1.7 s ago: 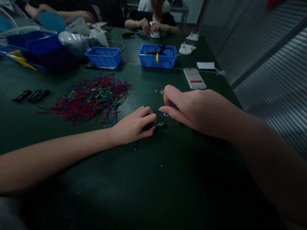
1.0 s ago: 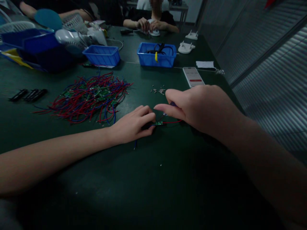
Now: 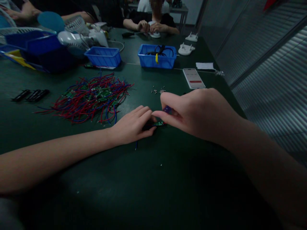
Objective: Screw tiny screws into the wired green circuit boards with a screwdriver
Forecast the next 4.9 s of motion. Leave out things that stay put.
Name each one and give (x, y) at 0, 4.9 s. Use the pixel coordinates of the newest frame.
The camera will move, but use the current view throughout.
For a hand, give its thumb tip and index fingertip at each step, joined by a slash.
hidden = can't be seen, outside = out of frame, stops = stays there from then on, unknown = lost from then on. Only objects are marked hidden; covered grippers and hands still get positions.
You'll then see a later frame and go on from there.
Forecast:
purple-handled screwdriver: (165, 113) (179, 133)
right hand: (160, 114)/(167, 107) (163, 134)/(158, 127)

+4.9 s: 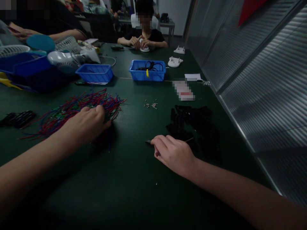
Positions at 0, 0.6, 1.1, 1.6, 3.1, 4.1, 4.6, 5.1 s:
purple-handled screwdriver: (172, 148) (172, 145) (172, 141) (179, 134) (177, 135) (179, 133) (178, 133) (176, 135)
green circuit board with red and blue wires: hidden (100, 131) (146, 141) (153, 142) (157, 139) stops
right hand: (157, 150)/(152, 143) (159, 145)/(153, 136) (158, 146)/(150, 137) (160, 145)/(156, 137) (164, 138)/(165, 139) (162, 144)/(159, 142) (162, 144)/(159, 142) (162, 142)/(159, 139)

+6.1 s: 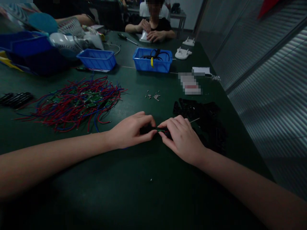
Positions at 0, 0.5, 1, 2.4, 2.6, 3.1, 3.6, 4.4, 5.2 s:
green circuit board with red and blue wires: (159, 129) (158, 133) (160, 134) (159, 132) (159, 133) (158, 136) (152, 134) (151, 133) (155, 133)
black plastic holder: (156, 130) (155, 134) (157, 134) (156, 132) (158, 134) (154, 135) (151, 135) (150, 134) (154, 134)
tiny silver screw: hidden hidden hidden hidden (153, 88) (150, 110) (148, 132) (149, 118) hidden
left hand: (155, 134)/(154, 128) (154, 139)/(152, 136) (144, 90)/(146, 94) (150, 97)/(152, 94) (152, 92)/(152, 87) (151, 142)/(158, 140) (145, 130)/(149, 125) (148, 118)/(149, 117) (150, 132)/(152, 129)
right hand: (162, 134)/(161, 129) (161, 138)/(160, 135) (161, 138)/(161, 135) (161, 138)/(158, 132) (160, 137)/(160, 132) (161, 136)/(159, 131) (157, 137)/(156, 133) (160, 137)/(156, 135) (160, 137)/(160, 134)

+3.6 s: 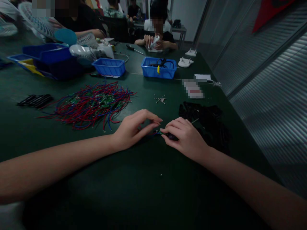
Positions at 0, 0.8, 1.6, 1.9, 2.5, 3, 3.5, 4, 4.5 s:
purple-handled screwdriver: (183, 130) (182, 128) (185, 127) (185, 127) (185, 127) (184, 127) (185, 127) (193, 117) hidden
tiny silver screw: (156, 131) (160, 117) hidden hidden hidden (164, 132) stops
left hand: (155, 128)/(160, 123) (159, 117)/(160, 117) (159, 131)/(161, 128) (159, 133)/(162, 131) (158, 139)/(163, 133) (156, 137)/(160, 132) (156, 137)/(160, 134) (156, 136)/(157, 135) (156, 137)/(156, 136)
right hand: (165, 136)/(163, 132) (168, 136)/(164, 134) (168, 136)/(168, 133) (168, 136)/(169, 133) (167, 137)/(168, 133) (168, 137)/(168, 133) (167, 137)/(168, 133) (177, 112)/(178, 117) (168, 87)/(176, 110)

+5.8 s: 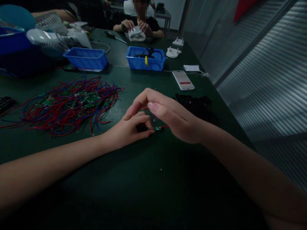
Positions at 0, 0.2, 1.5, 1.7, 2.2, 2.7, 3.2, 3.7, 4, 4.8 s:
purple-handled screwdriver: hidden hidden hidden hidden hidden (162, 113) (166, 104) (167, 104) (168, 104) (162, 115)
right hand: (146, 107)/(134, 118) (144, 119)/(129, 127) (150, 121)/(144, 111) (147, 118)/(147, 112) (156, 117)/(153, 110) (158, 105)/(157, 103) (165, 88)/(156, 106) (172, 92)/(173, 108) (167, 87)/(173, 109) (166, 113)/(161, 117)

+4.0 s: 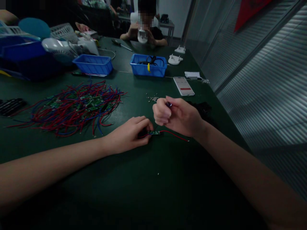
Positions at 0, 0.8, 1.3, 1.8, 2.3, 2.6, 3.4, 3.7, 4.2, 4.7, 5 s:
purple-handled screwdriver: (166, 110) (160, 121) (163, 121) (165, 121) (167, 121) (164, 119) (165, 117) (163, 119) (162, 119) (160, 119) (159, 119)
right hand: (165, 94)/(170, 115) (163, 119)/(159, 123) (153, 116)/(150, 111) (156, 118)/(168, 115) (157, 119)/(165, 115) (162, 118)/(157, 114) (155, 120)/(161, 110) (160, 115)/(159, 111) (160, 118)/(160, 112) (157, 119)/(156, 110) (157, 117)/(154, 112)

